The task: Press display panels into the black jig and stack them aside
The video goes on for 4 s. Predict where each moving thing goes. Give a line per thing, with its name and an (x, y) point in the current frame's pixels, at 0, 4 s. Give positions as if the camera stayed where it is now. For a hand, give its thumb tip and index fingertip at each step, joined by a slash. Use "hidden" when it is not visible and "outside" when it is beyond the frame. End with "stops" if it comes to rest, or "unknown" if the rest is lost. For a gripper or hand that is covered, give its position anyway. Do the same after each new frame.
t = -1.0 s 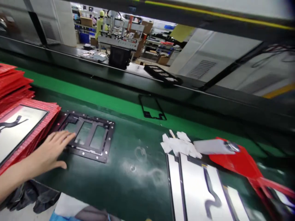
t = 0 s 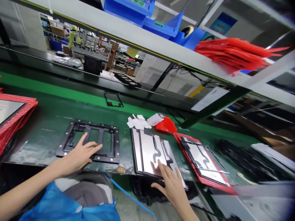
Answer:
black jig: (90, 141) (96, 140)
display panel with ribbon cable: (153, 153) (102, 138)
left hand: (91, 155)/(103, 144) (80, 142)/(85, 128)

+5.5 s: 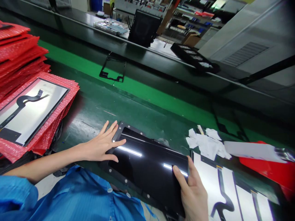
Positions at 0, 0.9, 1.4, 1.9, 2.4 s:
display panel with ribbon cable: (150, 172) (142, 161) (142, 158) (140, 159) (148, 166)
left hand: (117, 158)/(128, 141) (126, 144)/(132, 127) (125, 145)/(131, 126) (107, 156)/(120, 140) (117, 157)/(122, 138)
right hand: (174, 162)/(188, 157) (188, 171)/(177, 153) (184, 170)/(173, 154) (167, 198)/(177, 168) (172, 165)/(169, 150)

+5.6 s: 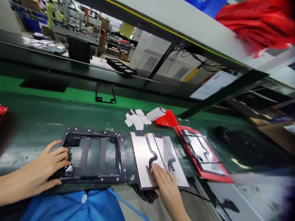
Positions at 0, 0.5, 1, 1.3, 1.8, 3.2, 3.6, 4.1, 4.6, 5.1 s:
display panel with ribbon cable: (147, 160) (128, 157) (103, 154) (98, 152) (96, 151) (100, 157) (91, 155) (90, 158) (92, 157) (96, 158)
left hand: (64, 177)/(73, 165) (70, 182)/(75, 159) (70, 164)/(75, 142) (69, 161)/(73, 139) (68, 159)/(72, 140) (69, 163)/(75, 141) (72, 147)/(76, 131) (76, 144)/(77, 126) unknown

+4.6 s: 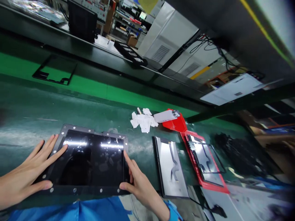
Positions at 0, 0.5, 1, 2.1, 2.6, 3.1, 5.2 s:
display panel with ribbon cable: (90, 160) (95, 160) (101, 158) (73, 75) stops
thin black plastic frame: (54, 70) (54, 70) (54, 70) hidden hidden (124, 117) (118, 117)
thin black plastic frame: (206, 158) (206, 158) (206, 158) (206, 158) (211, 163) (220, 173) (92, 164)
right hand: (119, 183)/(126, 153) (114, 160)/(113, 144) (101, 142)/(97, 131) (208, 173)/(210, 176) unknown

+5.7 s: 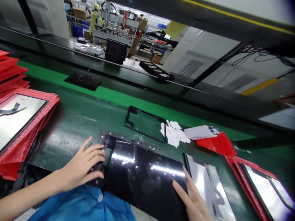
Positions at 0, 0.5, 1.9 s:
left hand: (102, 176)/(106, 161) (104, 162)/(109, 144) (99, 152)/(108, 142)

